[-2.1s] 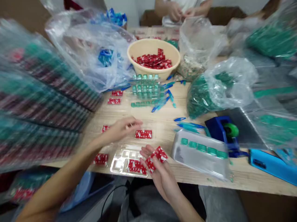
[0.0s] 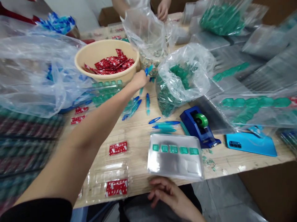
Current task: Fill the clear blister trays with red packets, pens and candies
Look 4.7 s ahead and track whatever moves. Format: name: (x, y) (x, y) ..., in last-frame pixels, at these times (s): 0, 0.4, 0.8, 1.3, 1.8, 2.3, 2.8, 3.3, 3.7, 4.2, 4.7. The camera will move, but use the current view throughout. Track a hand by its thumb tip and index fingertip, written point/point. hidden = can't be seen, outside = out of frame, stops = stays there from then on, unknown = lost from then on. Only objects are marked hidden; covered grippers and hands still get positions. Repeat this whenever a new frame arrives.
blue and teal pen: hidden hidden (115, 136) (84, 170) (100, 181) (97, 161) (104, 139) stops
blue and teal pen: hidden hidden (106, 169) (97, 191) (112, 168) (109, 176) (74, 215) (76, 215) (88, 219) (90, 221) (87, 215)
blue and teal pen: hidden hidden (125, 160) (114, 177) (128, 158) (126, 167) (111, 193) (117, 187) (122, 194) (117, 183) (114, 206)
blue pen cap: hidden hidden (117, 147) (77, 172) (100, 186) (81, 167) (69, 193) (93, 192) (98, 205) (97, 209) (99, 199)
right hand: (156, 192)/(150, 186) (152, 200)/(147, 191) (111, 186)/(115, 162) (101, 196)/(111, 197) (116, 176)/(119, 166) (116, 184)/(117, 176) (101, 211)/(101, 213) (104, 209)/(103, 201) (103, 217)/(112, 218) (101, 214)/(115, 208) (106, 218)/(100, 213)

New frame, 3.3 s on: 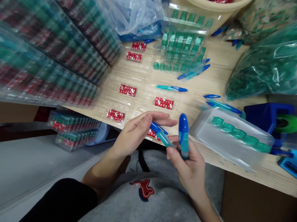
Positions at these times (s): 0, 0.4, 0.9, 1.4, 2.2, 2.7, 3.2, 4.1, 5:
blue and teal pen: (172, 88) (172, 88) (172, 88) (172, 88) (172, 88) (172, 88) (173, 86) (161, 88) (161, 88)
blue and teal pen: (162, 136) (167, 145) (166, 146) (164, 142) (156, 125) (155, 117) (152, 117) stops
blue and teal pen: (184, 136) (191, 144) (186, 132) (180, 148) (175, 117) (179, 121) (179, 125) (172, 129) (130, 77)
blue pen cap: (155, 127) (159, 138) (157, 140) (157, 135) (146, 120) (145, 116) (143, 112) stops
left hand: (150, 114)/(167, 114) (166, 130)/(181, 137) (162, 144)/(179, 140) (154, 132)/(158, 131) (149, 123)/(153, 122) (148, 111)/(150, 111) (172, 88)/(172, 85) (162, 122)/(171, 120) (129, 74)/(130, 73)
right hand: (166, 144)/(167, 138) (169, 149)/(173, 154) (173, 147)/(173, 149) (167, 152)/(166, 146) (167, 125)/(163, 127) (173, 127)/(172, 126) (176, 132)/(172, 129) (169, 131)/(166, 127) (166, 140)/(159, 135)

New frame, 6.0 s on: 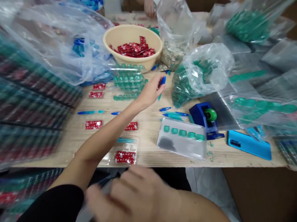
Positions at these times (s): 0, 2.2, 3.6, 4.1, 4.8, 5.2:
blue and teal pen: (162, 86) hidden (82, 138) stops
small green and beige candies: hidden hidden (171, 21) (116, 142) (123, 142) (127, 146)

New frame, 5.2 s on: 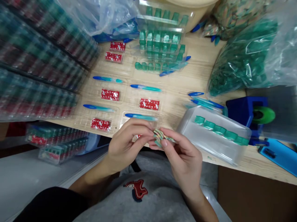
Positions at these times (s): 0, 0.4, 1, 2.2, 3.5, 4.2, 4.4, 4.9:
small green and beige candies: (160, 137) (164, 135) (163, 138) (177, 130) (139, 148) (123, 131) (123, 132) (121, 130)
small green and beige candies: hidden hidden hidden hidden (155, 146) (152, 138) stops
left hand: (151, 134)/(155, 133) (155, 135)/(159, 132) (150, 135)/(159, 138) (167, 131)/(171, 124) (137, 147)/(136, 144) (122, 131)/(123, 128) (122, 130)/(123, 128) (119, 130)/(119, 129)
right hand: (161, 141)/(163, 129) (164, 140)/(164, 132) (163, 140)/(161, 133) (173, 137)/(172, 130) (152, 147)/(149, 143) (151, 138)/(152, 137) stops

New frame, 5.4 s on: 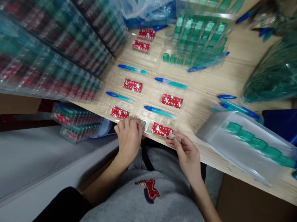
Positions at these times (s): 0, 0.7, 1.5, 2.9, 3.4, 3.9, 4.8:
small green and beige candies: (174, 137) (174, 142) (155, 104) hidden hidden hidden (238, 147)
left hand: (138, 123)/(137, 124) (166, 138)/(169, 138) (152, 109)/(152, 103) unknown
right hand: (173, 138)/(171, 134) (175, 145)/(168, 135) (176, 141)/(177, 126) unknown

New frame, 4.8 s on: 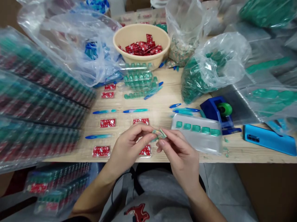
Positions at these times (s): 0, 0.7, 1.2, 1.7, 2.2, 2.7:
small green and beige candies: (159, 134) (161, 135) (158, 138) (156, 140) (124, 134) (125, 123)
left hand: (155, 134)/(156, 135) (155, 134)/(157, 132) (154, 137)/(156, 132) (152, 139)/(154, 133) (124, 134)/(122, 131) (123, 123)/(125, 122)
right hand: (160, 140)/(158, 128) (163, 139)/(161, 130) (161, 143)/(157, 131) (161, 142)/(157, 138) (151, 150)/(147, 146) (152, 150)/(148, 147)

